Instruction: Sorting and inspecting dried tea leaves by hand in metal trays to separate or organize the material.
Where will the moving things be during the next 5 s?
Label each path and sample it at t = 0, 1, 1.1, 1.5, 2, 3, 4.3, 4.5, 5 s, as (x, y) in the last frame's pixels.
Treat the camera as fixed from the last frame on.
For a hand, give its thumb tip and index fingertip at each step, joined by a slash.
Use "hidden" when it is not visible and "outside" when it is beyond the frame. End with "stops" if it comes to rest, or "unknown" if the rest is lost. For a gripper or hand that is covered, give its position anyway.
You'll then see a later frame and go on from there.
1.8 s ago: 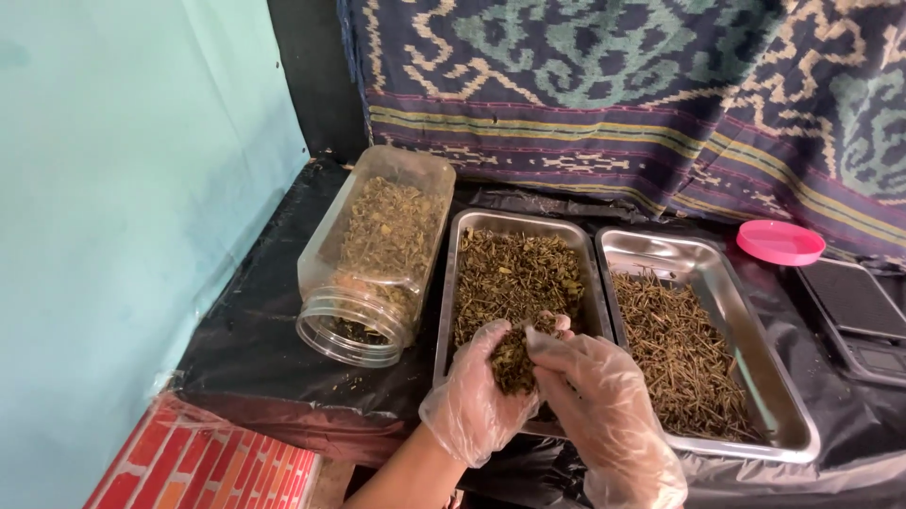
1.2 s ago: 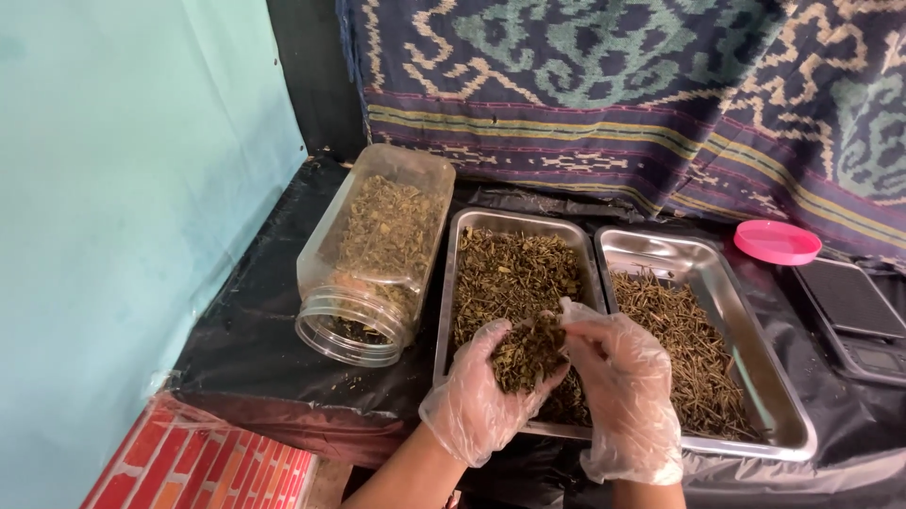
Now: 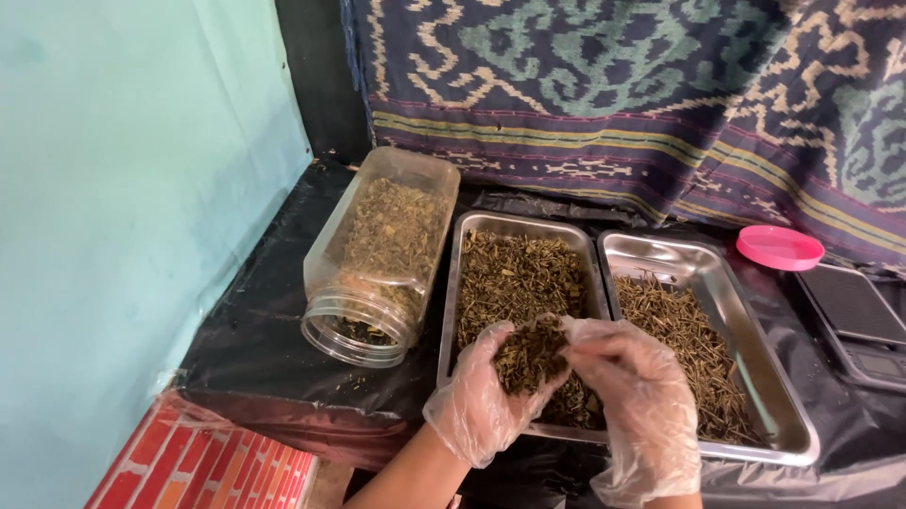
handful of dried tea leaves: (528, 356) (531, 357) (533, 357) (532, 354) (536, 353) (528, 357) (514, 368) (516, 365) (532, 354)
left hand: (539, 351)/(551, 331) (511, 324)/(535, 328) (514, 324)/(536, 330) (516, 325)/(540, 324) (541, 341)/(539, 329) (542, 354)/(559, 333) (514, 326)/(530, 334) (510, 323)/(539, 324) (514, 328)/(542, 330)
right hand: (573, 360)/(575, 350) (573, 355)/(573, 330) (581, 350)/(577, 337) (573, 352)/(578, 325) (593, 347)/(583, 339) (567, 386)/(560, 349) (529, 359)/(522, 345) (532, 357)/(525, 336) (655, 347)/(653, 331)

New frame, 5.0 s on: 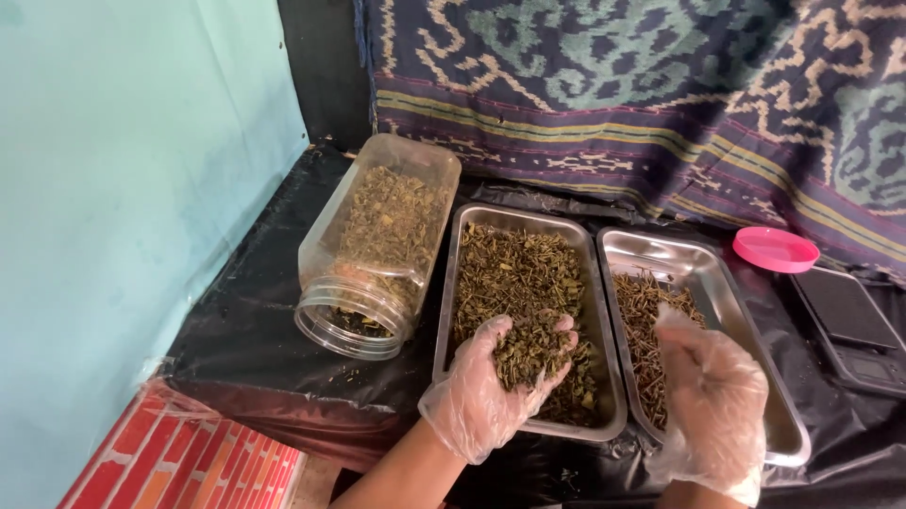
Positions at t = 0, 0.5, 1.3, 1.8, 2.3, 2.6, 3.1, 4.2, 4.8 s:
handful of dried tea leaves: (529, 351) (508, 354) (514, 356) (528, 350) (520, 346) (508, 356) (506, 360) (519, 334) (508, 349)
left hand: (512, 324)/(540, 326) (502, 319)/(551, 343) (508, 318)/(539, 329) (508, 321)/(531, 339) (504, 318)/(548, 342) (507, 325)/(561, 323) (505, 323)/(539, 339) (500, 318)/(560, 325) (503, 319)/(557, 323)
right hand: (655, 347)/(654, 331) (523, 385)/(517, 351) (533, 358)/(528, 337) (655, 338)/(650, 324) (538, 379)/(544, 353) (519, 380)/(511, 356) (523, 370)/(524, 366) (504, 394)/(489, 376) (521, 372)/(512, 364)

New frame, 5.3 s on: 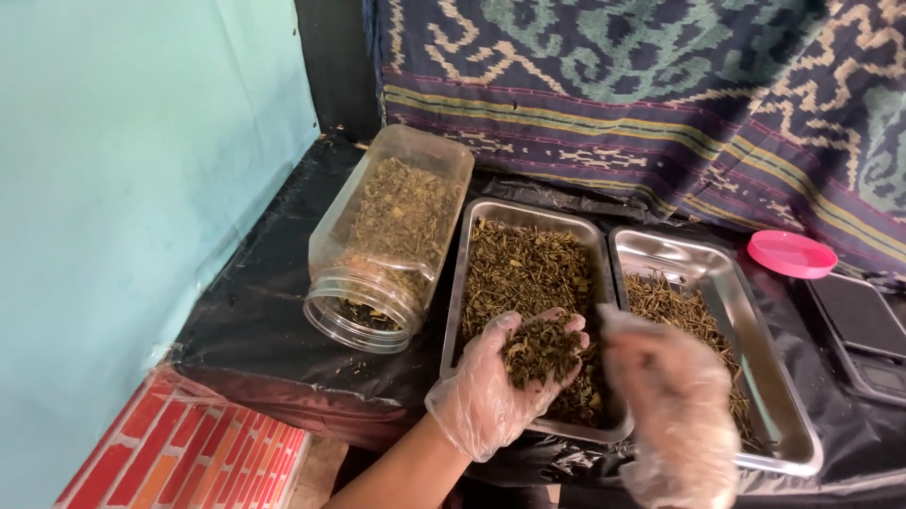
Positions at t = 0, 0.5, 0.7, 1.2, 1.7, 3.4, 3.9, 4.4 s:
handful of dried tea leaves: (539, 349) (530, 352) (520, 354) (518, 355) (518, 351) (531, 322) (560, 335) (550, 341)
left hand: (520, 313)/(560, 315) (520, 316)/(563, 319) (517, 317)/(567, 317) (515, 315)/(558, 327) (517, 315)/(574, 323) (518, 297)/(537, 280) (549, 277)/(565, 287) (577, 276)/(584, 253)
right hand: (628, 365)/(602, 309) (553, 382)/(552, 336) (545, 376)/(536, 342) (544, 366)/(529, 346) (539, 381)/(524, 349) (587, 326)/(576, 314) (558, 335)/(563, 293) (560, 325)/(543, 294)

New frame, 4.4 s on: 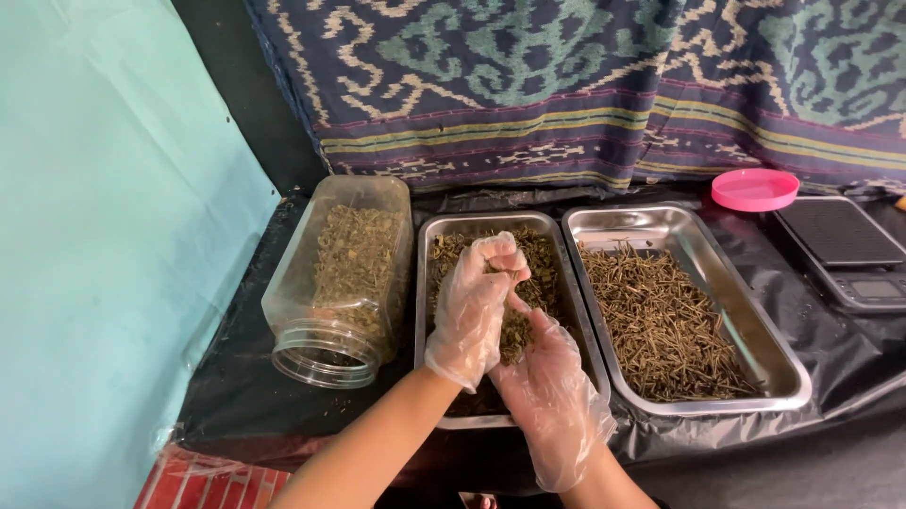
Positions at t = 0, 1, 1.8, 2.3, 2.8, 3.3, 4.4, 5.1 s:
handful of dried tea leaves: (514, 336) (519, 341) (518, 336) (508, 340) (494, 351) stops
left hand: (506, 272)/(514, 249) (521, 288)/(548, 267) (506, 271)/(534, 241) (450, 310)/(503, 299) (466, 326)/(505, 318) (457, 325)/(491, 302) (454, 326)/(486, 304) (445, 330)/(484, 302)
right hand: (517, 319)/(499, 294) (489, 362)/(522, 308) (536, 309)/(508, 298) (554, 310)/(521, 310) (513, 315)/(475, 324) (545, 289)/(548, 248) (549, 315)/(548, 300) (574, 347)/(584, 292)

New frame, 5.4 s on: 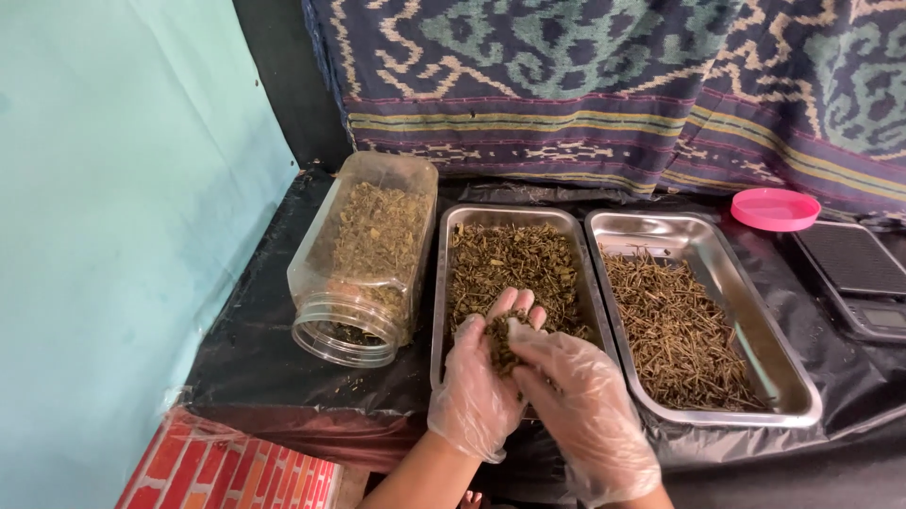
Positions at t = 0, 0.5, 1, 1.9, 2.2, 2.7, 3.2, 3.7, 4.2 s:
left hand: (474, 318)/(513, 291) (488, 316)/(526, 317) (489, 320)/(522, 305) (488, 316)/(539, 302) (490, 316)/(540, 304) (490, 320)/(535, 300) (482, 318)/(532, 302) stops
right hand: (514, 375)/(508, 335) (522, 338)/(509, 316) (521, 341)/(511, 335) (641, 320)/(633, 306) (611, 348)/(611, 303) (532, 333)/(523, 330) (617, 326)/(616, 314) (540, 363)/(534, 328) (568, 349)/(556, 338)

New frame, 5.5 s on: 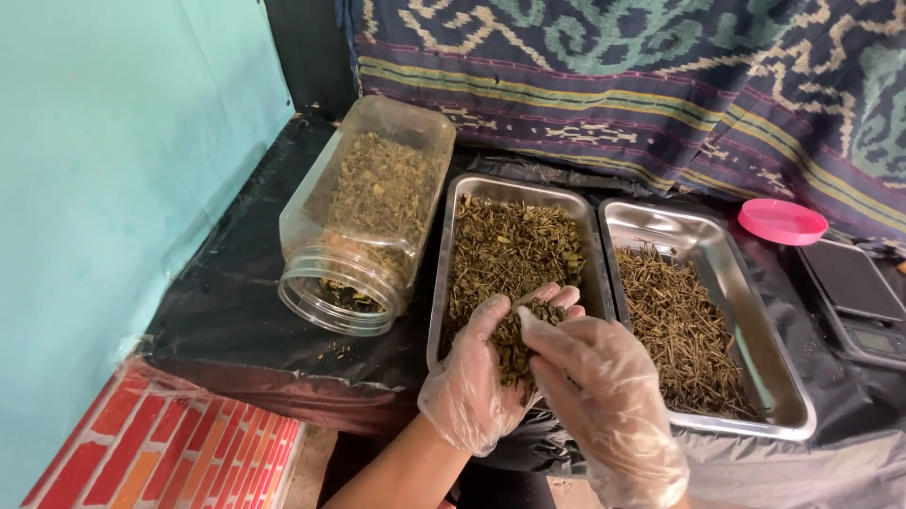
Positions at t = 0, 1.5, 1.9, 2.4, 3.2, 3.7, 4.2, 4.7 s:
left hand: (503, 299)/(556, 315) (509, 297)/(526, 304) (516, 295)/(509, 308) (513, 299)/(552, 297) (511, 298)/(557, 296) (511, 298)/(531, 299) (518, 303)/(566, 294) (516, 299)/(513, 307)
right hand: (534, 360)/(525, 320) (568, 317)/(561, 298) (557, 304)/(535, 281) (577, 320)/(572, 319) (579, 317)/(569, 309) (559, 325)/(549, 305) (671, 320)/(671, 317) (563, 318)/(556, 297)

